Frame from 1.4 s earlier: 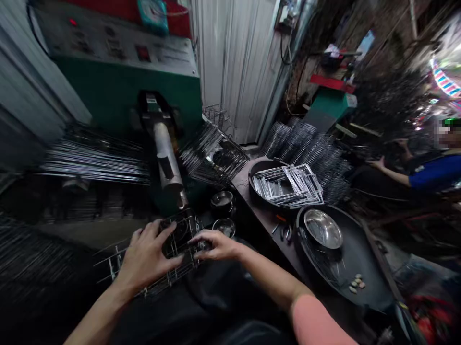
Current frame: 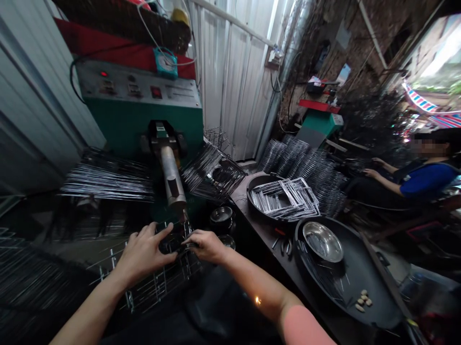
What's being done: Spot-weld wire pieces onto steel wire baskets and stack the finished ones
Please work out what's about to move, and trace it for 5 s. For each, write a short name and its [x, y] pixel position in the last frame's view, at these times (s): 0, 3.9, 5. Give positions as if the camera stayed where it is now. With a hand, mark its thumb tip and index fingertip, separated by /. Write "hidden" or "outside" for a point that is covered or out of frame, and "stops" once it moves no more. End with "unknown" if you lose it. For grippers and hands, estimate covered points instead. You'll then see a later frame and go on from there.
bunch of short wire pieces: [189, 244] [263, 277] [189, 265]
right hand: [186, 248]/[181, 247] [261, 273]/[259, 275] [196, 273]/[191, 270]

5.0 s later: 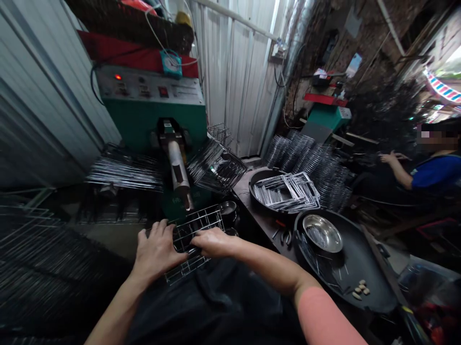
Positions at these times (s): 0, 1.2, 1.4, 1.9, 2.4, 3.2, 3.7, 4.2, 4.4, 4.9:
steel wire basket: [192, 243] [189, 227] [189, 225] [188, 221] [185, 220] [181, 247] [160, 254] [159, 258] [159, 256] [160, 251]
bunch of short wire pieces: [193, 245] [190, 223] [189, 221] [196, 207] [240, 234] [249, 244] [240, 249] [202, 237] [202, 241] [198, 241]
left hand: [181, 249]/[173, 226] [181, 225]/[175, 208] [181, 221]/[175, 207] [182, 213]/[173, 201] [172, 223]/[152, 209] [172, 258]/[151, 235] [182, 247]/[175, 222] [187, 248]/[184, 225] [185, 248]/[183, 226] [182, 245]/[182, 224]
right hand: [199, 252]/[195, 249] [194, 224]/[192, 225] [194, 221]/[188, 219] [196, 208]/[194, 207] [236, 229]/[239, 229] [246, 240]/[246, 240] [238, 250]/[237, 251] [198, 242]/[194, 236] [196, 244]/[191, 246] [194, 248]/[189, 246]

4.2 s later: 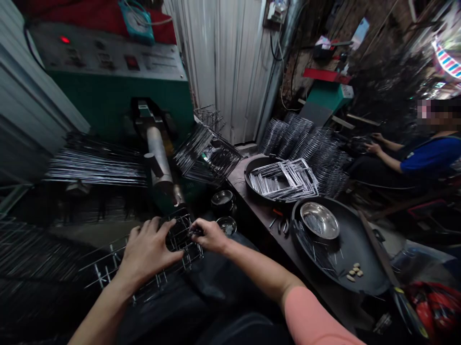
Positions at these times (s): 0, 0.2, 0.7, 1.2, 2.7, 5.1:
steel wire basket: [148, 259] [146, 257] [149, 251] [146, 247] [154, 232] hidden
bunch of short wire pieces: [195, 233] [194, 237] [190, 238] [185, 229] [231, 237] [305, 237]
left hand: [178, 247]/[174, 222] [176, 247]/[173, 223] [173, 243]/[172, 220] [168, 235]/[167, 212] [170, 211]/[164, 196] unknown
right hand: [191, 238]/[185, 232] [187, 242]/[182, 244] [186, 245]/[181, 243] [183, 235]/[178, 234] [228, 240]/[224, 235] [300, 242]/[298, 241]

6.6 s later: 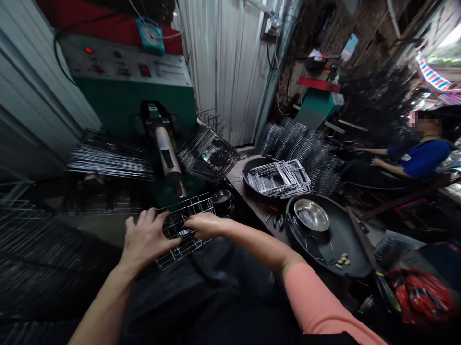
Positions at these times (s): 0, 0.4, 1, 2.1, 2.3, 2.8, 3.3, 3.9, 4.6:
steel wire basket: [182, 230] [183, 223] [186, 218] [182, 207] [182, 207] [177, 207] [172, 230] [156, 238] [155, 236]
bunch of short wire pieces: [187, 231] [185, 225] [188, 217] [190, 195] [190, 195] [229, 224] [237, 222] [209, 226] [192, 225]
left hand: [175, 233]/[167, 213] [175, 227]/[166, 208] [177, 219]/[169, 201] [174, 201]/[166, 188] [175, 199]/[166, 187] [161, 211]/[142, 201] [153, 231]/[137, 212] [179, 232]/[175, 210] [177, 229]/[174, 210]
right hand: [191, 237]/[186, 232] [190, 227]/[187, 227] [190, 219]/[188, 218] [193, 196]/[191, 196] [190, 194]/[189, 195] [226, 222]/[226, 220] [233, 216]/[234, 217] [208, 233]/[203, 227] [188, 231]/[182, 229]

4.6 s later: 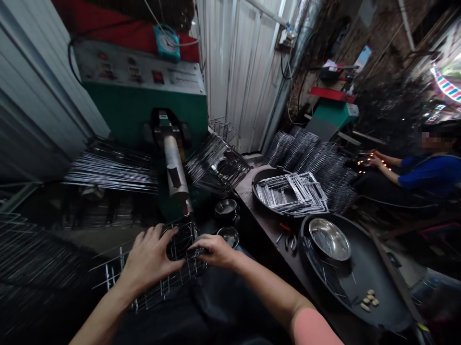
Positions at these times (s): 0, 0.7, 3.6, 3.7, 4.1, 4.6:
steel wire basket: hidden hidden hidden [173, 258] [183, 261] [192, 251]
bunch of short wire pieces: [196, 250] [195, 239] [219, 260] [201, 260] [183, 261] [192, 254]
left hand: [178, 256]/[177, 231] [176, 246]/[175, 222] unknown
right hand: [192, 258]/[185, 255] [189, 245]/[185, 245] [222, 271]/[221, 258] [202, 275]/[202, 262] [190, 265]/[184, 259] [196, 257]/[193, 256]

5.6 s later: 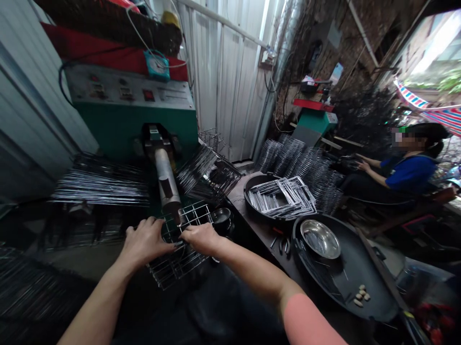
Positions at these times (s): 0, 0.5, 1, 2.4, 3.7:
steel wire basket: [181, 245] [180, 239] [177, 237] [177, 273] [194, 258]
bunch of short wire pieces: [182, 237] [216, 253] [237, 261] [201, 259] [186, 264]
left hand: [171, 244]/[165, 226] [173, 232]/[163, 218] [166, 228]/[149, 210] [183, 275]/[166, 245] [187, 265]/[173, 243]
right hand: [185, 242]/[182, 242] [212, 260]/[208, 256] [229, 259]/[233, 259] [200, 269]/[194, 262] [186, 269]/[180, 266]

